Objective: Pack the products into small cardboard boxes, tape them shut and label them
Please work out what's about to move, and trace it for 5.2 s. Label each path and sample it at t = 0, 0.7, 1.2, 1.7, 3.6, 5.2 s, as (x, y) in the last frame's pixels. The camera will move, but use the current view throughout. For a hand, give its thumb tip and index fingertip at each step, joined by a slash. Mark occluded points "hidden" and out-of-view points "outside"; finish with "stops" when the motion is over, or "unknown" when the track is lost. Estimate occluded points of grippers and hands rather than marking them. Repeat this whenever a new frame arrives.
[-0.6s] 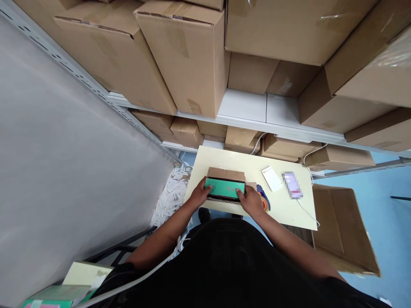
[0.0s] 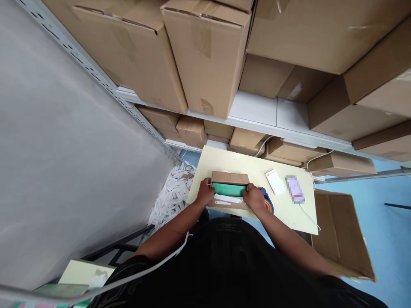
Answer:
small brown cardboard box: (229, 190) (227, 190) (228, 190) (229, 189) (241, 183) hidden
green product box: (229, 190) (228, 189) (228, 189) (229, 189) (239, 182) hidden
left hand: (213, 189)/(213, 180) (215, 193)/(214, 182) (215, 192)/(213, 181) (217, 191)/(215, 181) (226, 194)/(219, 181) (146, 255)/(150, 247)
right hand: (245, 191)/(246, 191) (246, 193)/(247, 195) (246, 193)/(246, 195) (246, 192)/(245, 194) (260, 175)/(258, 183) unknown

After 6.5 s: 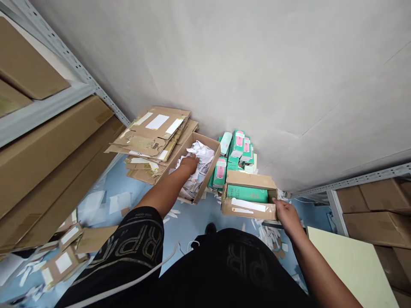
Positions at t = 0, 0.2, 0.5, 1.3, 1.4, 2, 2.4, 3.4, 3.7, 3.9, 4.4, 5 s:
small brown cardboard box: (249, 196) (250, 195) (251, 194) (266, 205) (282, 217) (369, 289) (361, 282) (380, 288) (385, 291) (382, 290) (366, 282) (377, 289)
green product box: (247, 194) (248, 193) (249, 193) (285, 202) (308, 222) (399, 303) (392, 295) outside outside outside hidden hidden
crumpled white packing paper: hidden hidden (194, 157) (286, 206) (312, 226) hidden hidden (404, 298) (404, 298) (404, 298) hidden hidden
left hand: (196, 169)/(198, 163) (194, 167)/(193, 163) (193, 157)/(193, 156) (276, 203)/(275, 202) (304, 226)/(311, 225) (365, 258)/(347, 252) (378, 266)/(368, 263) (377, 273)/(393, 269) (380, 276)/(398, 270) (379, 274)/(393, 264) (368, 265)/(370, 271) (379, 282)/(375, 285)
right hand: (274, 198)/(273, 209) (274, 198)/(273, 208) (274, 198)/(273, 207) (295, 213)/(290, 224) (317, 235)/(309, 243) unknown

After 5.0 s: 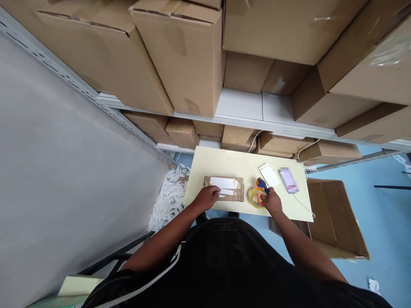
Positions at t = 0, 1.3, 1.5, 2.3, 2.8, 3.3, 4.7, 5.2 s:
blue and orange tape dispenser: (259, 193) (222, 187) (221, 188) (221, 184) (223, 188) (220, 188) (235, 188) (258, 190)
left hand: (218, 194)/(221, 193) (209, 182)/(211, 188) (206, 184)/(205, 188) (191, 181)/(193, 185) (202, 188)/(204, 192) (208, 191)/(204, 178) (216, 199)/(215, 182) (216, 200)/(215, 182)
right hand: (263, 195)/(265, 192) (231, 194)/(226, 180) (231, 196)/(226, 182) (232, 192)/(226, 179) (234, 194)/(228, 183) (231, 192)/(226, 183) (248, 193)/(238, 179) (268, 195)/(261, 183)

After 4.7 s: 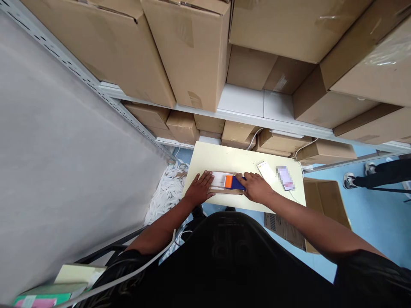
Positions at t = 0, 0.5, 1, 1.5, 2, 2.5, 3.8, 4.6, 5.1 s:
small brown cardboard box: (222, 183) (222, 182) (222, 182) (223, 180) (223, 174) (225, 173) (220, 181) stops
blue and orange tape dispenser: (234, 182) (256, 186) (257, 196) (258, 193) (254, 191) (255, 193) (234, 193) (234, 202) (243, 187)
left hand: (214, 193)/(214, 177) (215, 194)/(214, 177) (213, 194)/(210, 174) (210, 189)/(207, 179) (208, 169)/(204, 168) (247, 181)/(245, 191) (210, 194)/(212, 172) (225, 199)/(218, 177) (221, 192)/(220, 172)
right hand: (246, 188)/(237, 174) (265, 191)/(259, 179) (261, 195)/(257, 187) (243, 196)/(244, 186) (255, 187)/(256, 181) (261, 195)/(261, 189) (239, 197)/(239, 191) (239, 205)/(239, 199) (248, 193)/(247, 186)

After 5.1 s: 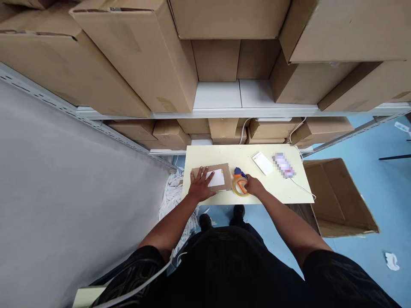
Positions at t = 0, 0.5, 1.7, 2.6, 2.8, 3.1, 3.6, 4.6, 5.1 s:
blue and orange tape dispenser: (240, 182) hidden (235, 176) (235, 180) (234, 186) (232, 199) (249, 187) (227, 94) (226, 92)
left hand: (218, 192)/(214, 172) (216, 202)/(218, 181) (217, 187)/(214, 169) (215, 193)/(213, 176) (214, 193)/(213, 176) (215, 191)/(214, 174) (213, 198)/(213, 175) (212, 196)/(211, 179) (206, 162)/(208, 154)

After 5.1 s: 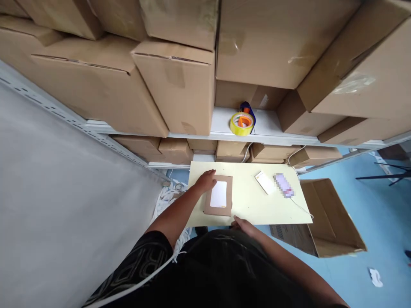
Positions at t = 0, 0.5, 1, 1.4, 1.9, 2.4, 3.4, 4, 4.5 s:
small brown cardboard box: (219, 195) (228, 196) (232, 195) (231, 199) (230, 198) (233, 198) stops
white shipping label: (265, 182) (265, 182) (265, 182) (265, 182) (265, 182) (265, 182) (266, 177) (261, 175) (255, 177)
left hand: (215, 180)/(216, 172) (215, 196)/(210, 201) unknown
right hand: (233, 210)/(232, 221) (245, 186)/(243, 192) (253, 191)/(249, 192) (249, 199)/(252, 204) (248, 198)/(251, 203) (269, 211)/(271, 216) (283, 210)/(282, 213) (268, 182)/(265, 175) (265, 180)/(263, 170)

